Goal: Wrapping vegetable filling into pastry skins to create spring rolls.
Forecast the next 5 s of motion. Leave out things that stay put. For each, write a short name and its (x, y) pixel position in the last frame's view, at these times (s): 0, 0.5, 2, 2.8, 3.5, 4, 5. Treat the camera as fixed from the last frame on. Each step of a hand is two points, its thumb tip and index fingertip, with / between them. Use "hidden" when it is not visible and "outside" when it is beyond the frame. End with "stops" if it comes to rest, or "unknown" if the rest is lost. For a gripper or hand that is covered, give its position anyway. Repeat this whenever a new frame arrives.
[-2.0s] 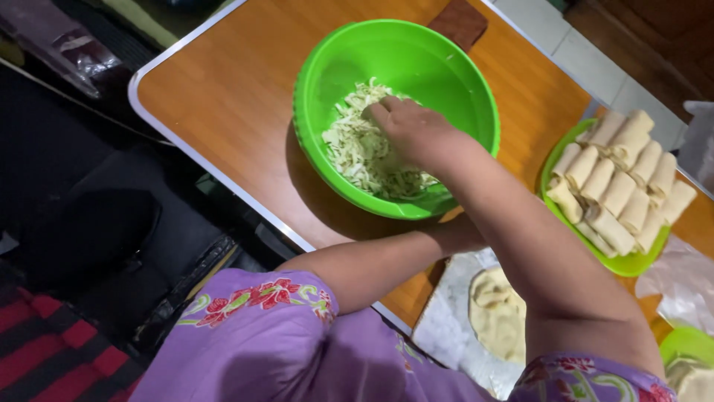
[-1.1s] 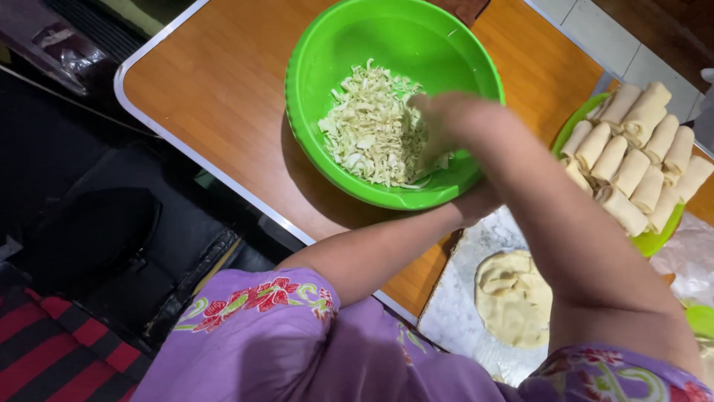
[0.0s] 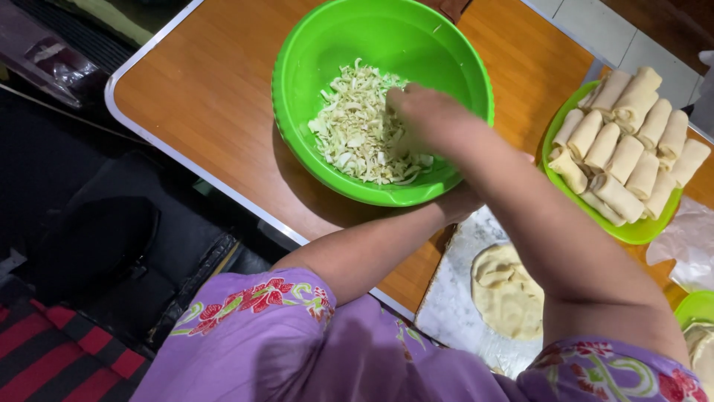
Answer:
round pastry skin: (510, 290) (510, 290) (510, 290) (510, 290) (520, 277) (529, 275) (522, 266)
handful of shredded vegetable filling: (399, 117) (422, 89) (501, 281) (504, 287) (515, 290) hidden hidden
left hand: (519, 179)/(519, 179) (524, 171)/(531, 161) (485, 290)/(493, 263) (491, 290)/(501, 269) (492, 299)/(499, 293) (495, 316)/(498, 296) (513, 278)/(525, 265)
right hand: (395, 153)/(391, 115) (412, 97)/(413, 90) (516, 295)/(514, 271) (523, 287)/(522, 278) (500, 333)/(506, 318) (520, 314)/(528, 316) (529, 287)/(528, 275)

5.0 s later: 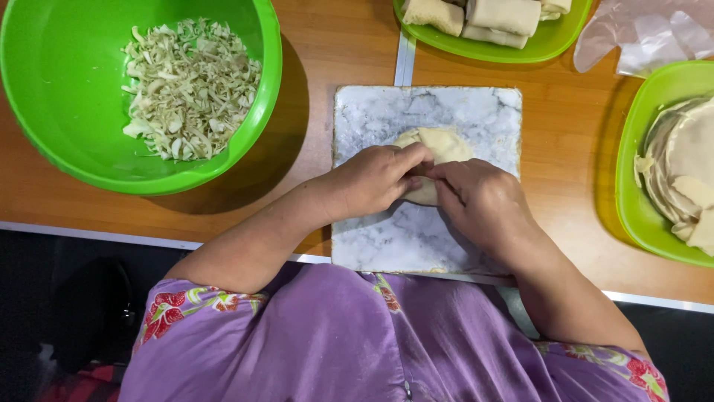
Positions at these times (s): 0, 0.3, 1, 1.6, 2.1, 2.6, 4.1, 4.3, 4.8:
left hand: (421, 183)/(426, 164) (415, 185)/(431, 165) (419, 208)/(424, 206) (429, 207)/(443, 196) (429, 216)/(438, 199) (426, 221)/(436, 203) (428, 211)/(438, 201) (429, 216)/(432, 203) (429, 217)/(433, 206)
right hand: (440, 184)/(436, 173) (439, 184)/(442, 177) (444, 172)/(450, 161) (472, 217)/(470, 189) (490, 202)/(496, 188) (484, 198)/(487, 189) (477, 163)/(484, 159) (468, 170)/(477, 166) (465, 179)/(478, 158)

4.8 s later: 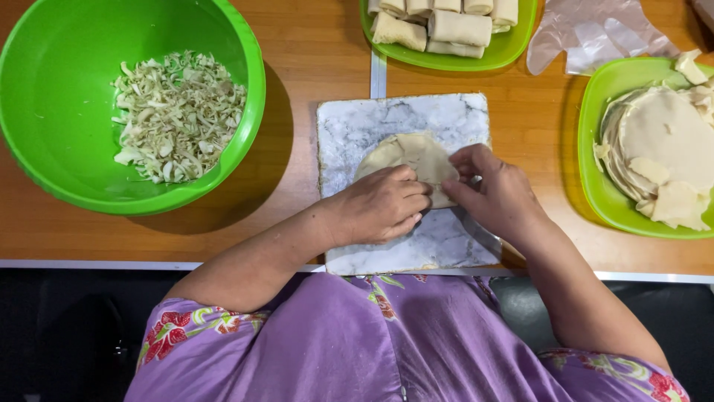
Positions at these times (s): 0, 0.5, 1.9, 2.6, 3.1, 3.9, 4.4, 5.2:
left hand: (417, 223)/(420, 211) (414, 217)/(420, 206) (413, 195)/(426, 171) (407, 197)/(417, 165) (410, 198)/(423, 169) (408, 186)/(420, 168) (416, 186)/(424, 167) (418, 216)/(424, 210)
right hand: (448, 183)/(458, 163) (448, 202)/(441, 171) (435, 186)/(434, 164) (428, 186)/(428, 157) (423, 192)/(421, 157) (430, 189)/(432, 159) (430, 195)/(439, 157) (432, 187)/(435, 161)

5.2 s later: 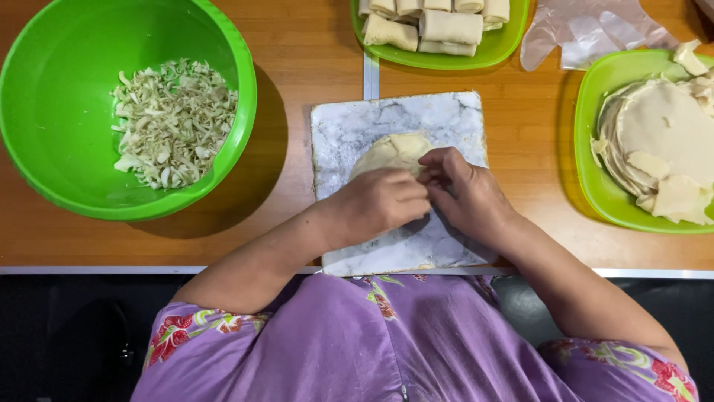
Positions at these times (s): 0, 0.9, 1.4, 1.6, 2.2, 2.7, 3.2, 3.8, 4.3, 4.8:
round pastry skin: (399, 164) (398, 169) (397, 168) (395, 167) (399, 167) (395, 166) (398, 167) (398, 166) (384, 175) (378, 174)
left hand: (414, 215)/(421, 210) (403, 215)/(406, 214) (404, 212)/(407, 214) (412, 212)/(416, 208) (403, 210)/(412, 206) (403, 210)/(416, 202) (399, 212)/(413, 206) (399, 207)/(401, 204) (379, 162)/(372, 148) (353, 213)/(339, 187)
right hand: (430, 186)/(432, 160) (432, 178)/(429, 167) (414, 178)/(408, 170) (416, 174)/(404, 160) (429, 165)/(419, 149) (410, 161)/(411, 145) (437, 193)/(434, 183) (419, 193)/(416, 179) (388, 212)/(387, 174) (382, 212)/(384, 180)

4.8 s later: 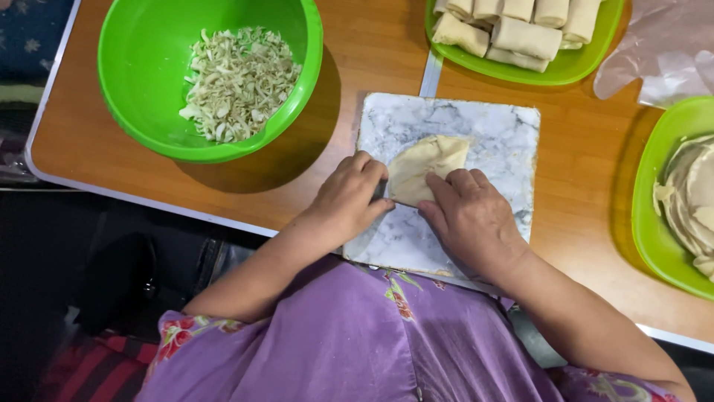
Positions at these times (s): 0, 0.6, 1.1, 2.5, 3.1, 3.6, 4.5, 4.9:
round pastry skin: (424, 171) (423, 172) (426, 172) (437, 175) (436, 178) (438, 177) (435, 170) (432, 168)
left hand: (391, 205)/(383, 178) (386, 199)/(393, 185) (395, 197)/(403, 188) (408, 182)/(426, 164) (416, 163)/(414, 144) (426, 171)/(429, 162) (418, 211)/(413, 189) (421, 196)/(411, 183)
right hand: (422, 208)/(429, 177) (422, 203)/(427, 183) (421, 207)/(425, 192) (426, 230)/(420, 195) (430, 223)/(421, 197) (430, 226)/(421, 195) (437, 205)/(436, 189) (439, 186)/(435, 163)

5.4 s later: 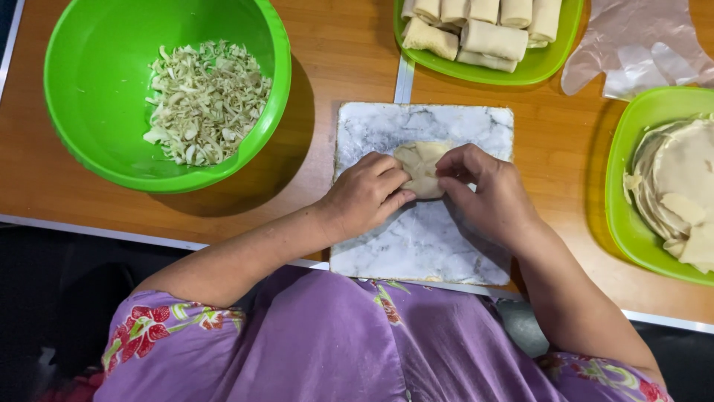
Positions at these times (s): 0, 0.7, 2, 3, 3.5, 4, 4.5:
round pastry skin: (422, 171) (424, 169) (423, 160) (428, 161) (435, 161) stops
left hand: (412, 199)/(403, 185) (411, 186)/(408, 176) (410, 167)/(410, 153) (405, 174)/(424, 154) (423, 174)/(424, 157) (422, 166)/(429, 157) (423, 164)/(427, 156)
right hand: (442, 183)/(443, 167) (444, 173)/(444, 168) (434, 169)/(439, 159) (445, 183)/(439, 159) (452, 165)/(449, 154) (448, 169)/(458, 156) (452, 173)/(464, 157)

